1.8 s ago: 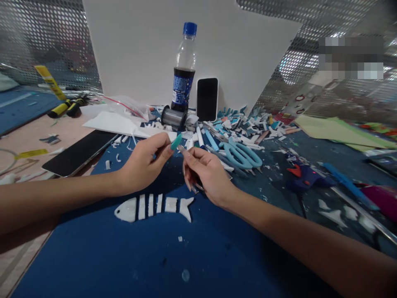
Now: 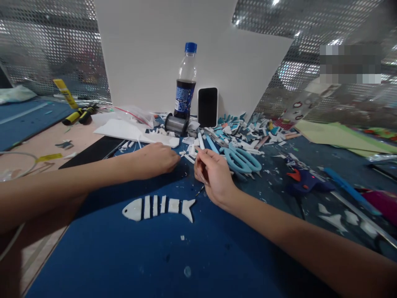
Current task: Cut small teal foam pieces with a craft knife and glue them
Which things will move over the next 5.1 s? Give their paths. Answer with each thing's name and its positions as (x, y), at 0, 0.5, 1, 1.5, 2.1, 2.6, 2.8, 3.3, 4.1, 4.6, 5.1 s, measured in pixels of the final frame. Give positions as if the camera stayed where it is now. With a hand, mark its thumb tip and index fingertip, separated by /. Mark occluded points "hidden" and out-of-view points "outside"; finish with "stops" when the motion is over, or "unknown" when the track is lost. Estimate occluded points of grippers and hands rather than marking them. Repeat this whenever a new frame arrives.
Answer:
left hand: (172, 163)/(170, 167) (184, 155)/(170, 168) (183, 155)/(171, 165) (184, 159)/(173, 167) (185, 162)/(173, 168) (184, 163)/(174, 169) (183, 163)/(173, 168) (185, 158)/(174, 169) stops
right hand: (196, 147)/(201, 164) (197, 148)/(201, 168) (193, 152)/(194, 168) (192, 151)/(193, 168) (192, 152)/(196, 171) (190, 152)/(195, 171) (189, 152)/(194, 171) (194, 150)/(199, 168) (194, 149)/(198, 168) stops

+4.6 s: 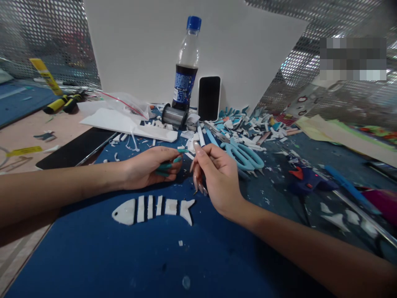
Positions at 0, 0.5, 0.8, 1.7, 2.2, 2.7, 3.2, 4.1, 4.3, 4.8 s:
white segmented foam fish: (153, 209) (153, 209) (153, 209) (153, 209) (153, 209) (153, 209) (153, 209) (152, 213) (151, 217) (150, 218)
left hand: (183, 152)/(172, 164) (184, 152)/(172, 164) (182, 152)/(173, 163) (182, 151)/(175, 162) (183, 152)/(177, 161) (175, 148)/(166, 159) (169, 150)/(163, 160) (192, 198)/(179, 182) (195, 205)/(179, 185) (192, 201)/(178, 190)
right hand: (195, 146)/(200, 167) (195, 146)/(198, 168) (196, 147)/(198, 167) (194, 147)/(197, 167) (191, 149)/(197, 168) (189, 148)/(190, 166) (192, 143)/(181, 160) (219, 137)/(212, 154) (212, 136)/(210, 154) (207, 140)/(206, 157)

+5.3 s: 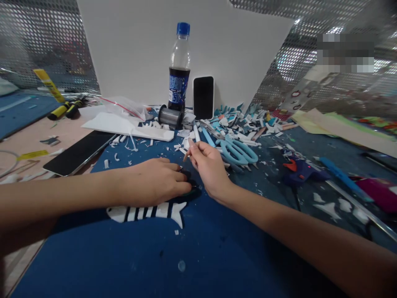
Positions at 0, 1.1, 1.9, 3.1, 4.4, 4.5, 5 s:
left hand: (177, 189)/(176, 195) (171, 145)/(168, 156) (173, 144)/(170, 154) (173, 145)/(169, 156) (169, 148)/(162, 163) (166, 144)/(159, 160) (168, 144)/(163, 159)
right hand: (189, 141)/(191, 157) (183, 144)/(186, 166) (182, 149)/(197, 170) (183, 150)/(199, 170) (178, 152)/(185, 171) (181, 147)/(183, 171) (189, 138)/(191, 156)

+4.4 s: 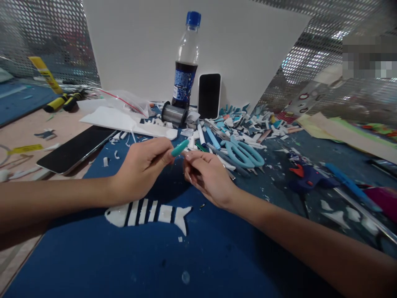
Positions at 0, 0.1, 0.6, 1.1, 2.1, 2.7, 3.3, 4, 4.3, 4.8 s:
thin piece of wire: (182, 154) hidden hidden hidden hidden (191, 158) stops
left hand: (175, 148)/(166, 164) (172, 144)/(163, 161) (174, 143)/(168, 159) (182, 160)/(179, 164) (197, 154)/(194, 160) (186, 154)/(178, 164) stops
right hand: (183, 153)/(191, 174) (187, 148)/(189, 174) (197, 138)/(198, 158) (231, 124)/(228, 150) (228, 131)/(223, 156) (198, 158)/(200, 186) (198, 160)/(204, 188) (199, 160)/(202, 186) stops

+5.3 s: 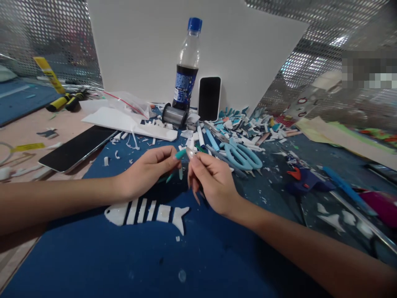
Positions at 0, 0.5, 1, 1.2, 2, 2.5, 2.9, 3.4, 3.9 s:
left hand: (182, 155)/(175, 167) (169, 153)/(160, 164) (170, 152)/(163, 164) (169, 150)/(161, 161) (172, 150)/(164, 162) (176, 150)/(171, 150) (179, 155)/(177, 157) (177, 148)/(168, 158) (181, 156)/(173, 169)
right hand: (190, 156)/(194, 180) (185, 161)/(187, 178) (192, 150)/(182, 175) (186, 159)/(195, 179) (190, 149)/(196, 177) (203, 140)/(205, 166) (205, 140)/(206, 167) (208, 142)/(202, 169) (205, 154)/(195, 178)

